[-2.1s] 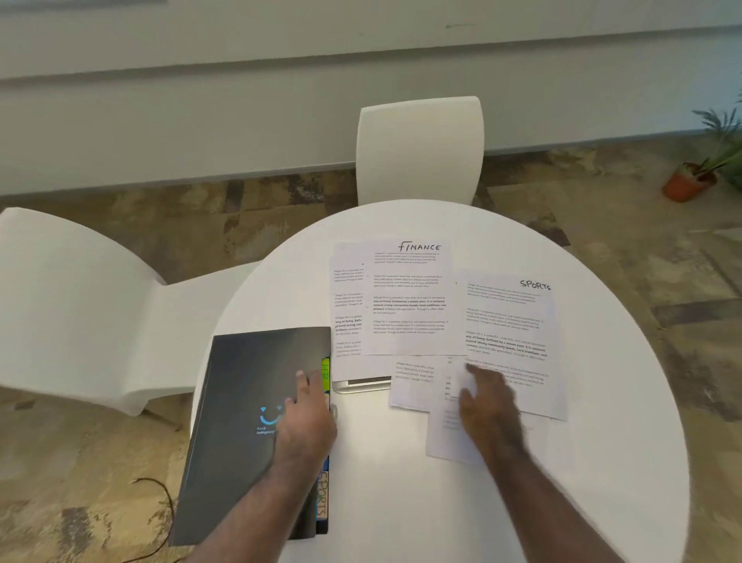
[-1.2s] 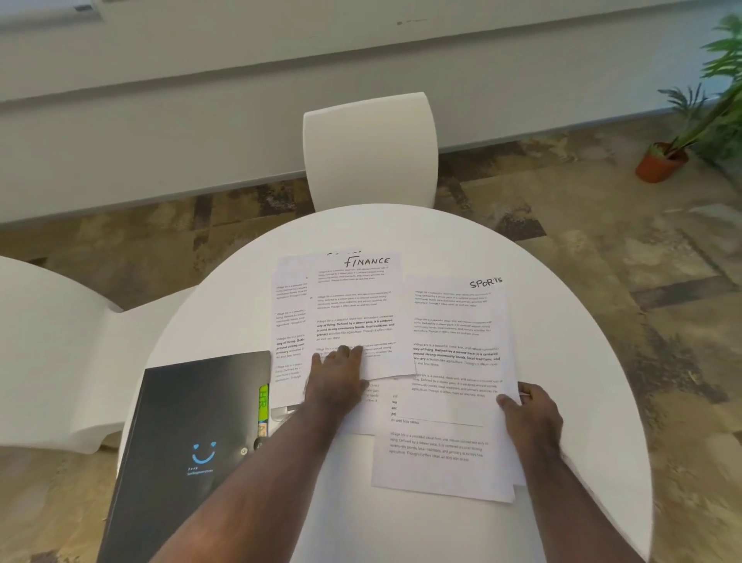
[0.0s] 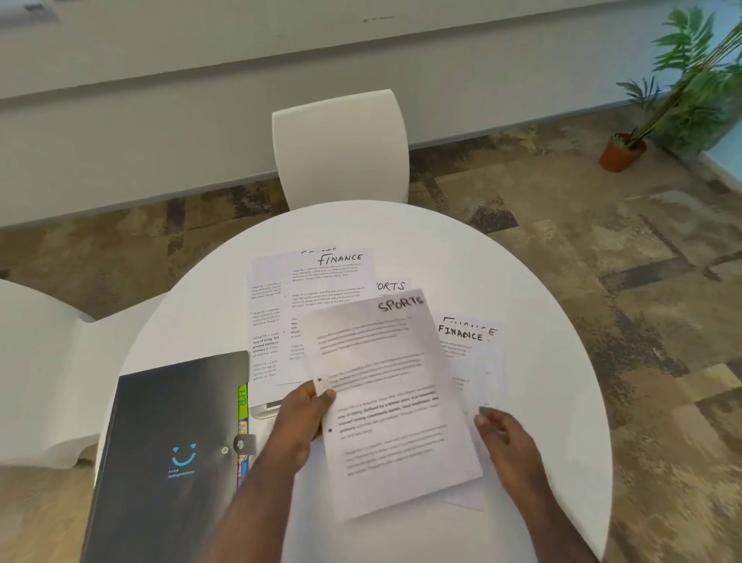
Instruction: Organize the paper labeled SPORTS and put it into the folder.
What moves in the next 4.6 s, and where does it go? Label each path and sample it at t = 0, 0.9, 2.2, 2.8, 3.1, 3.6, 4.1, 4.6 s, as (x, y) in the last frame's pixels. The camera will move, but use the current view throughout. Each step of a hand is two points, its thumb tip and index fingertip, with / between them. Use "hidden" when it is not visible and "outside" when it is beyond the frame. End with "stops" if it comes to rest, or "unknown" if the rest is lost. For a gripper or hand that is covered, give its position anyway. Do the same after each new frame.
white sheet labeled SPORTS in bold: (385, 397) (316, 410) (294, 404) (301, 393) (306, 393) (300, 391) (279, 385) (285, 386)
white sheet labeled SPORTS: (394, 287) (394, 287) (382, 318) (369, 319) (382, 303) (479, 219) (410, 345) (498, 339)
white sheet labeled FINANCE in bold: (473, 377) (438, 419) (397, 434) stops
white sheet labeled FINANCE: (493, 331) (483, 425) (443, 387) stops
left hand: (329, 395)/(336, 387) (262, 415)/(267, 406) (238, 401)/(244, 392) (247, 392)/(255, 383) (251, 391)/(259, 382) (243, 391)/(251, 380) (222, 394)/(229, 382) (231, 386)/(238, 375)
right hand: (475, 421)/(483, 412) (490, 446)/(509, 423) (393, 363)/(410, 335) (396, 319)/(402, 313) (429, 298)/(428, 299) (530, 255)/(528, 261) (459, 337)/(465, 335) (550, 346)/(556, 348)

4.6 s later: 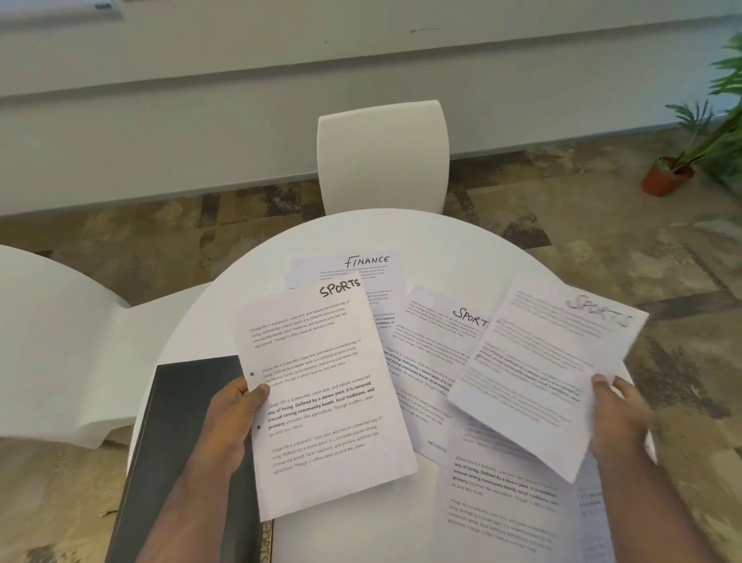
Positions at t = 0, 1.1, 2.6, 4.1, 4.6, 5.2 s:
white sheet labeled SPORTS in bold: (322, 392) (381, 402) (392, 404) (516, 393) (465, 407) (439, 407)
white sheet labeled SPORTS: (431, 366) (464, 361) hidden hidden hidden hidden
white sheet labeled SPORTS in large letters: hidden hidden hidden (369, 290) (352, 291) (359, 285)
pair of white sheets labeled FINANCE: (365, 284) (365, 284) (365, 284) (381, 347) (360, 363) (360, 363)
left hand: (269, 387)/(275, 377) (336, 393)/(340, 379) (345, 386)/(346, 374) (412, 438)/(406, 412) (313, 313)/(309, 293) (323, 278)/(325, 280)
right hand: (599, 377)/(603, 379) (472, 361)/(483, 357) (453, 380)/(432, 380) (542, 433)/(546, 409) (501, 439)/(506, 425) (479, 436)/(480, 419)

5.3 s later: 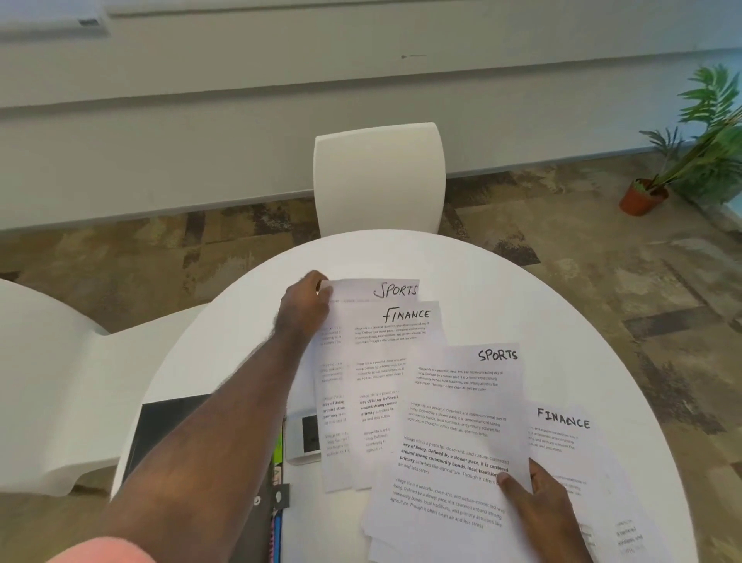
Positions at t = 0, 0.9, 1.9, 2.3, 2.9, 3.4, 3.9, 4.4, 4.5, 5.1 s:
black expanding folder with blue smiley: (168, 435) (168, 435) (168, 435) (168, 435) (168, 435) (168, 435) (192, 529) (176, 540) (169, 537) (173, 518)
white sheet labeled SPORTS in bold: (454, 447) (470, 425) hidden hidden hidden hidden hidden hidden hidden hidden
white sheet labeled SPORTS in large letters: (365, 296) (363, 243) (439, 449) (417, 430) (403, 451) (449, 447) (468, 490) (462, 495) (461, 496) (454, 488)
left hand: (325, 284)/(326, 288) (238, 129)/(240, 133) (380, 407)/(380, 390) (380, 455)/(367, 406) (373, 476)/(353, 440) (244, 537)/(226, 507) outside/(230, 529) (227, 554)/(233, 543) (208, 550)/(215, 545) (211, 546)/(191, 497)
right hand: (500, 476)/(497, 457) (516, 435)/(512, 410) (521, 417)/(481, 416) (465, 459)/(476, 439) (427, 478)/(440, 463) (475, 450)/(482, 435) (497, 489)/(501, 463) (487, 495)/(490, 469) (485, 495)/(487, 468) (480, 490)/(482, 458)

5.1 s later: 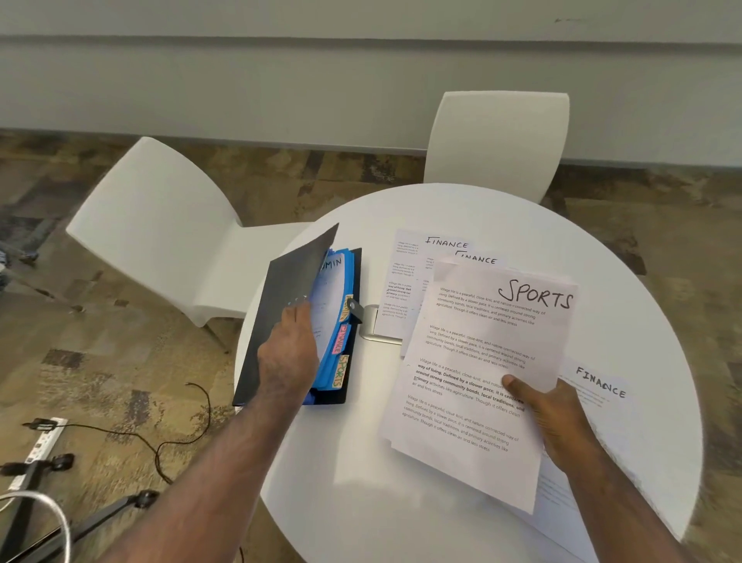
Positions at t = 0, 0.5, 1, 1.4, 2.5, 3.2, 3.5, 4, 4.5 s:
black expanding folder with blue smiley: (297, 319) (301, 314) (301, 315) (310, 327) (296, 313) (292, 312) (290, 307) (288, 303) (295, 305)
white sheet labeled SPORTS in large letters: (483, 374) (489, 372) (481, 364) (455, 355) (410, 344) (361, 326) (357, 326) (375, 333) (368, 321)
left hand: (311, 349)/(306, 315) (346, 360)/(304, 317) (322, 358)/(309, 321) (338, 387)/(333, 341) (304, 367)/(314, 324) (314, 358)/(320, 319) (307, 356)/(320, 319) stops
right hand: (504, 379)/(513, 362) (508, 377)/(517, 364) (502, 366)/(511, 349) (480, 355)/(486, 336) (437, 340)/(439, 325) (376, 318)/(378, 309) (365, 313)/(368, 307) (392, 316)/(391, 310) (396, 283)/(400, 292)

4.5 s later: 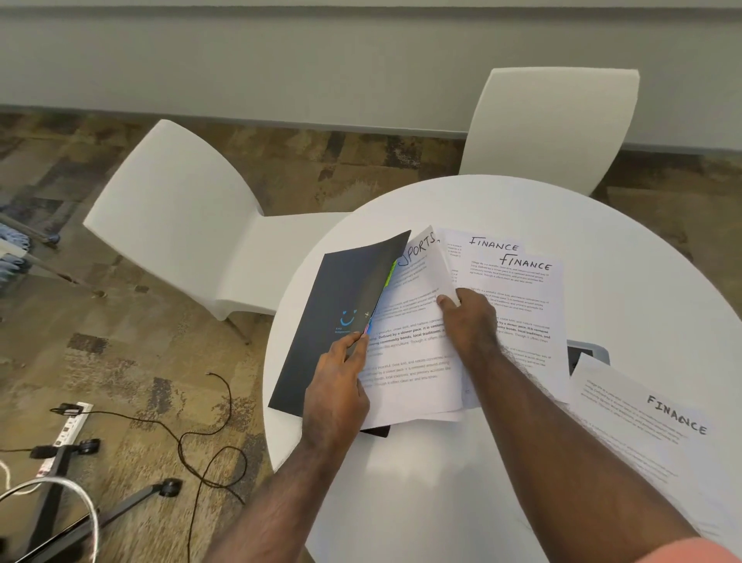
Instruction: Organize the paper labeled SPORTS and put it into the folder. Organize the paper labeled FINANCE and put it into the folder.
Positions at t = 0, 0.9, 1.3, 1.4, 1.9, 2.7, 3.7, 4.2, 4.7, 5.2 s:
white sheet labeled SPORTS in large letters: (412, 337) (405, 337) (411, 332) (419, 331) (403, 327) (401, 301) hidden hidden hidden hidden
pair of white sheets labeled FINANCE: (512, 311) (512, 311) (512, 311) (512, 311) (512, 311) (512, 311) (547, 326) (558, 322) (581, 311) (709, 407)
white sheet labeled FINANCE in bold: (632, 441) (632, 441) (632, 441) (632, 441) (632, 441) (632, 441) (642, 486) (643, 470) (644, 470) (627, 506)
white sheet labeled FINANCE: (709, 527) (709, 527) (709, 527) (709, 527) (709, 527) (709, 527) outside outside outside outside
left hand: (348, 378)/(361, 334) (362, 375)/(368, 329) (355, 376)/(366, 330) (353, 372)/(364, 326) (379, 369)/(374, 330) (384, 392)/(373, 337) (476, 388)/(472, 330) (453, 357)/(473, 328) (466, 345)/(485, 316) (512, 423)/(543, 382)
right hand: (444, 296)/(448, 305) (422, 349)/(426, 340) (432, 349)/(437, 335) (442, 346)/(451, 332) (406, 340)/(415, 330) (399, 338)/(398, 316) (616, 496)/(715, 511) (612, 481)/(715, 491) (612, 482)/(697, 480) (645, 507)/(647, 487)

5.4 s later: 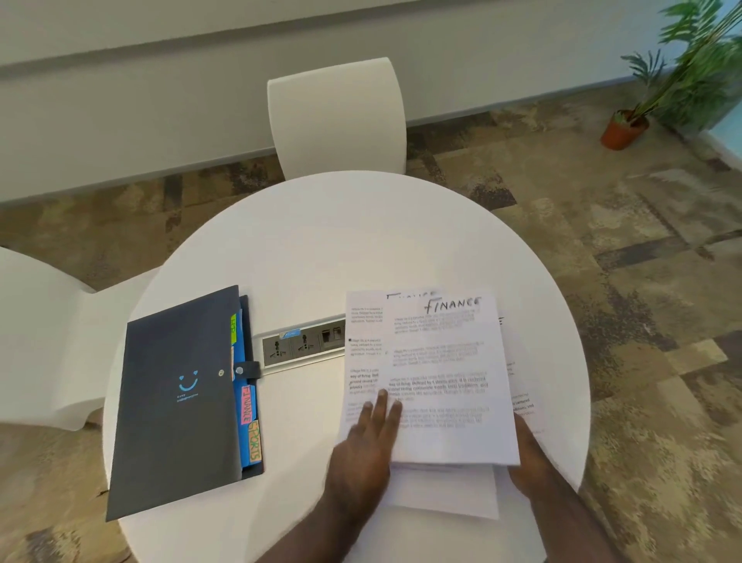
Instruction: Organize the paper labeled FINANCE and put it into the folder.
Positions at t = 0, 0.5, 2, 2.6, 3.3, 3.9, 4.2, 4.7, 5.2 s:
pair of white sheets labeled FINANCE: (429, 377) (433, 415) (381, 396) (377, 385) (334, 301) hidden hidden hidden hidden
white sheet labeled FINANCE in bold: (441, 485) (475, 321) hidden hidden hidden hidden hidden hidden hidden
white sheet labeled FINANCE: (527, 389) (527, 389) (493, 401) (554, 338) (398, 392) (411, 314) (405, 336) (411, 342) (413, 348)
left hand: (370, 462)/(394, 406) (388, 497)/(396, 428) (348, 410)/(352, 392) (343, 393)/(346, 377) (362, 395)/(368, 374) (364, 332)/(361, 304) (376, 347)/(368, 322) (372, 344)/(367, 322) (235, 368)/(229, 352)
right hand: (486, 414)/(470, 403) (474, 423)/(469, 406) (513, 414)/(564, 386) (588, 367)/(583, 370) (434, 385)/(436, 367) (443, 330)/(454, 297) (430, 344)/(441, 323) (440, 347)/(453, 321) (442, 342)/(443, 329)

